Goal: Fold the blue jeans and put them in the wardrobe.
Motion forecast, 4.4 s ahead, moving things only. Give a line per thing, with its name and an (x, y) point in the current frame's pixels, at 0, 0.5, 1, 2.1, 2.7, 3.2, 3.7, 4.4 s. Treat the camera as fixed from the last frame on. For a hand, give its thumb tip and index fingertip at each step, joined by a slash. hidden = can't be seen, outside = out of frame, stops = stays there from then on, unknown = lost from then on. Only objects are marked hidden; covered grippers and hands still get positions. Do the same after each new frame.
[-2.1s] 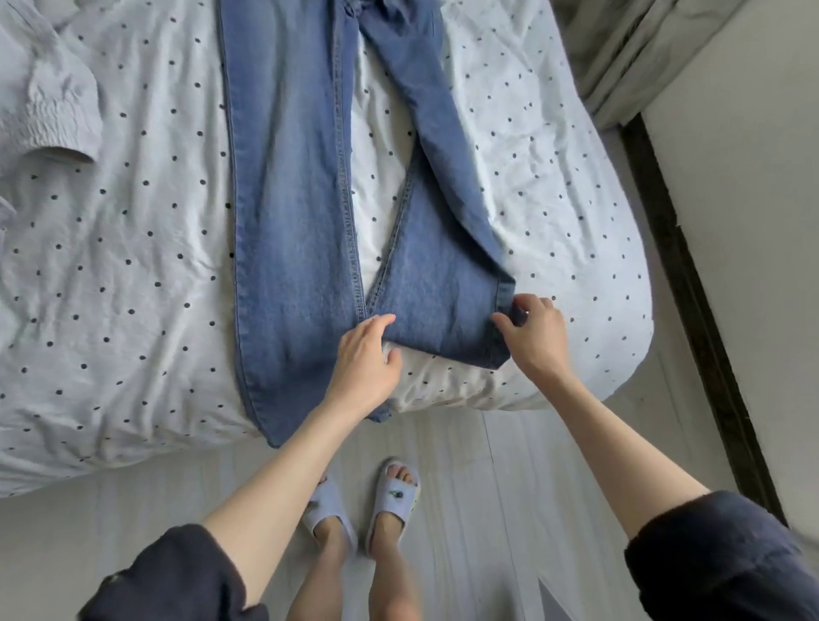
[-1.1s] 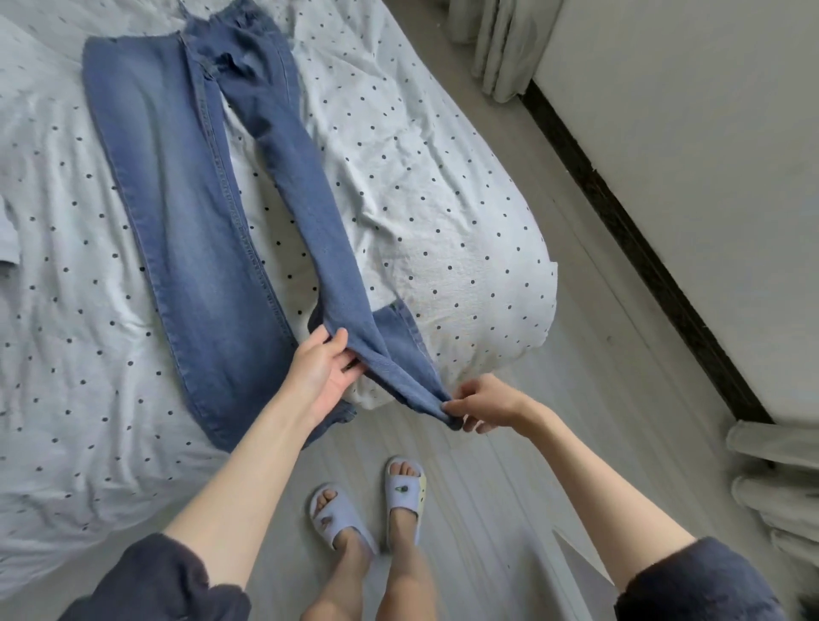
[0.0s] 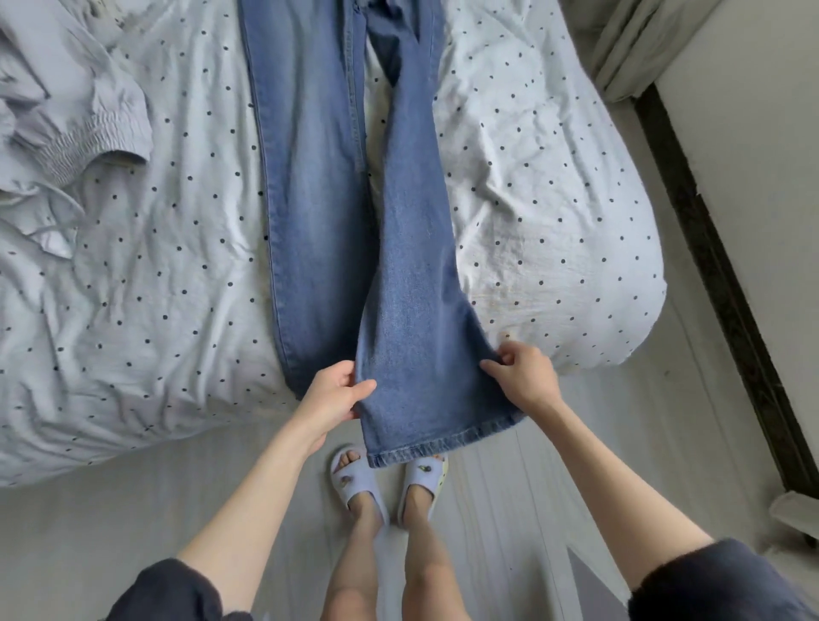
blue jeans: (352, 166) (417, 168) (358, 151) (352, 144) (348, 142) (341, 140) (402, 161) (444, 141)
left hand: (372, 381)/(379, 372) (413, 412)/(423, 406) (419, 339)/(414, 342) (458, 382)/(466, 377) (282, 314)/(263, 296) (302, 304)/(293, 313) (449, 246)/(457, 250) (525, 245)/(527, 252)
right hand: (485, 363)/(503, 372) (565, 371)/(580, 386) (434, 382)/(451, 419) (562, 307)/(573, 318) (458, 324)/(476, 285) (365, 339)/(363, 324) (475, 321)/(465, 329) (528, 328)/(534, 330)

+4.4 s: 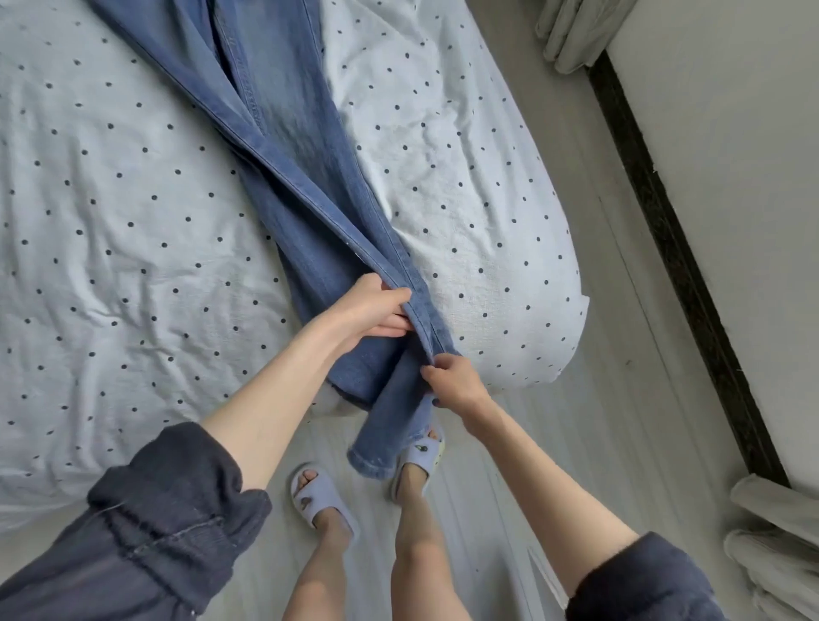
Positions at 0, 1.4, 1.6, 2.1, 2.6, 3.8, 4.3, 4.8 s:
blue jeans: (301, 179) (297, 188) (298, 189) (257, 144) (234, 122) (262, 74) (270, 80) (269, 55)
left hand: (409, 288)/(416, 293) (299, 363)/(301, 357) (267, 313)/(269, 295) (148, 113)/(154, 108) (137, 22)/(126, 14) (207, 3)/(210, 2) (166, 5)/(171, 13) outside
right hand: (427, 373)/(430, 378) (436, 342)/(442, 358) (411, 309)/(414, 313) (246, 118)/(258, 95) (197, 65)/(205, 38) outside/(291, 15) (321, 23)/(318, 29) outside

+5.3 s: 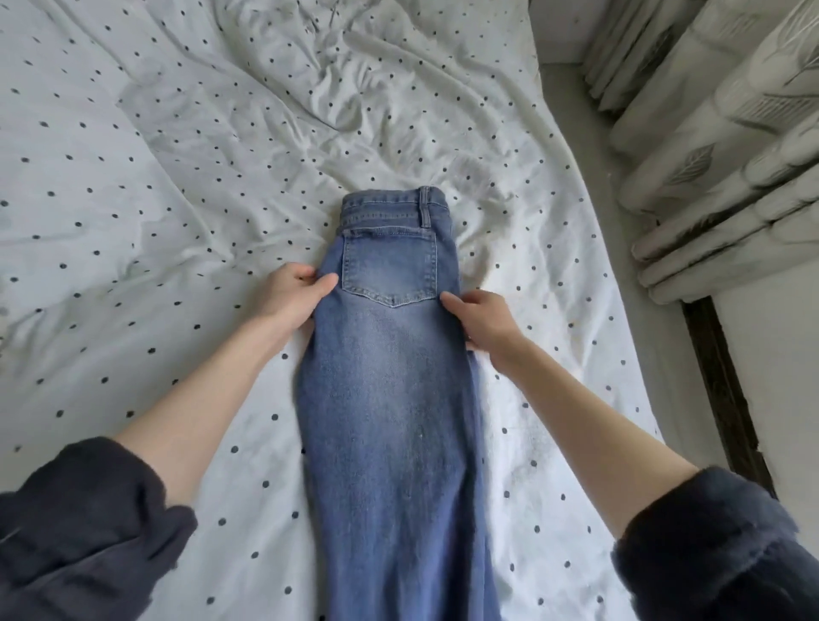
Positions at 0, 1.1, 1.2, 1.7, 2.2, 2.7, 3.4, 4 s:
blue jeans: (394, 423) (404, 596) outside outside outside outside outside outside
left hand: (333, 275)/(332, 279) outside outside outside outside outside outside outside
right hand: (440, 294)/(444, 309) outside outside outside outside outside outside outside

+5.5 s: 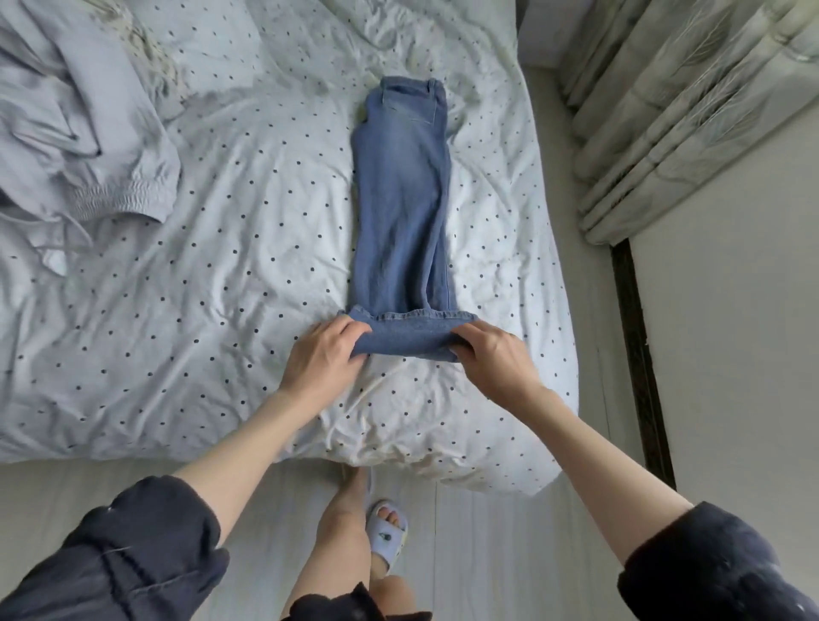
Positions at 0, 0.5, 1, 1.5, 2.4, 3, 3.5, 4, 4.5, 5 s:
blue jeans: (403, 230) (401, 202) (402, 197) (405, 187) (418, 185) (418, 185) (420, 171) (422, 207) (425, 186) (415, 210)
left hand: (346, 368)/(360, 341) (348, 249)/(363, 217) (393, 319)/(381, 278) (363, 318)/(378, 277) (375, 201)/(393, 181) (388, 270)/(402, 227) (379, 267)/(396, 236) (381, 278)/(394, 279) (386, 189)/(402, 167) (406, 225)/(408, 204)
right hand: (458, 336)/(454, 332) (430, 258)/(432, 231) (432, 320)/(425, 274) (442, 300)/(434, 283) (457, 220)/(458, 223) (432, 294)/(438, 243) (459, 268)/(451, 252) (466, 286)/(469, 284) (466, 186)/(456, 170) (421, 224)/(422, 202)

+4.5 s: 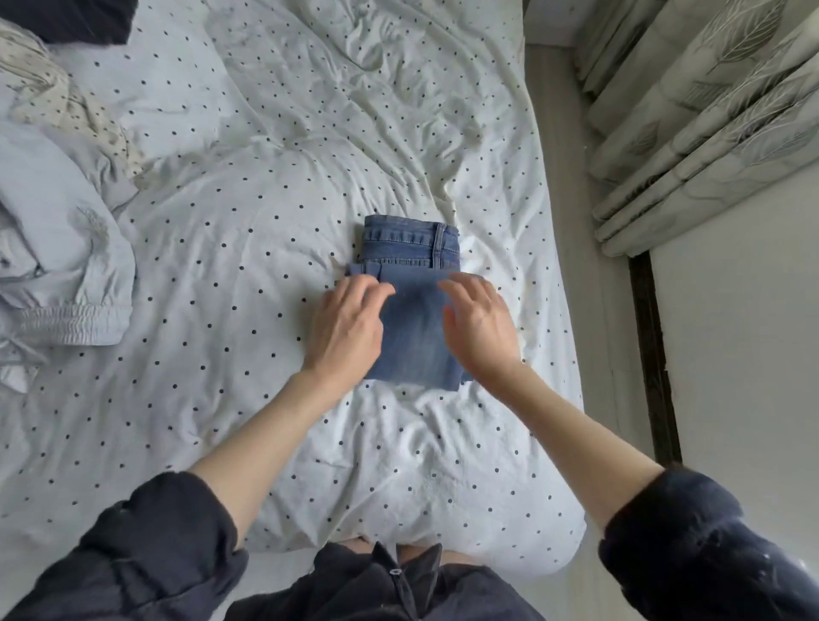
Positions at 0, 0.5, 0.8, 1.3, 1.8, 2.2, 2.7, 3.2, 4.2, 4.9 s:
blue jeans: (409, 305) (404, 295) (404, 295) (402, 302) (382, 301) (380, 295) (386, 297) (488, 378) hidden hidden
left hand: (363, 318)/(381, 289) (394, 316)/(396, 287) (396, 316)/(397, 288) (364, 340)/(343, 347) (332, 276)/(314, 264) (328, 306)/(327, 300) (333, 291)/(330, 288) (431, 316)/(433, 308) unknown
right hand: (457, 307)/(445, 284) (411, 316)/(412, 285) (412, 317)/(413, 288) (417, 275)/(422, 223) (419, 296)/(448, 286) (427, 288)/(438, 275) (462, 282)/(455, 278) (598, 430)/(592, 421) unknown

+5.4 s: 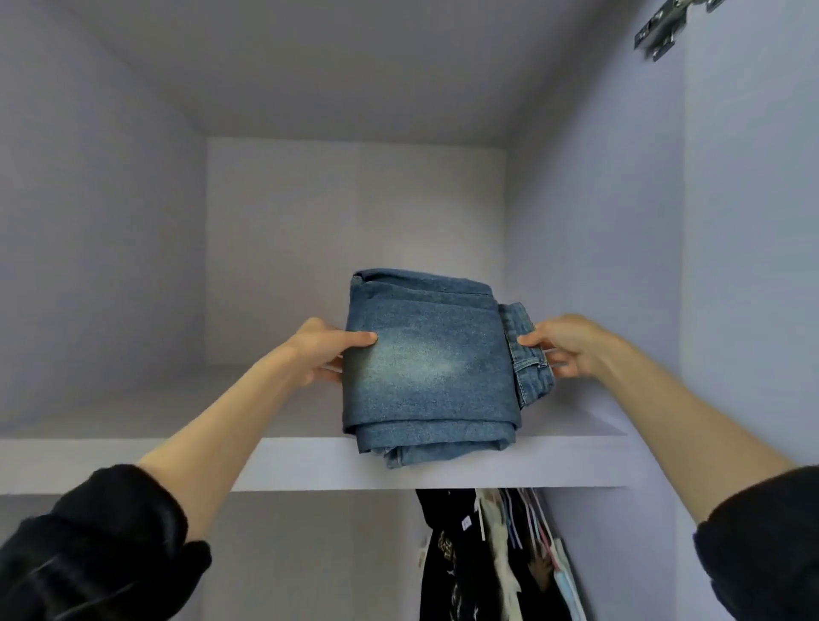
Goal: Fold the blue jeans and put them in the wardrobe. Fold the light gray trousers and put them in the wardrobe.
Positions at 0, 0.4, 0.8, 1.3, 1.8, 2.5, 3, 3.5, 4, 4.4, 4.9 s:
blue jeans: (442, 365) (442, 391) (443, 379) (456, 355) (454, 350) (398, 416) hidden hidden hidden hidden hidden
left hand: (379, 339)/(364, 348) (420, 392)/(420, 374) (428, 399)/(432, 362) (444, 369)/(434, 344) (453, 366)/(453, 354) outside unknown
right hand: (520, 349)/(520, 345) (435, 367)/(431, 363) (456, 380)/(442, 362) (468, 357)/(480, 354) (492, 379)/(498, 355) outside unknown

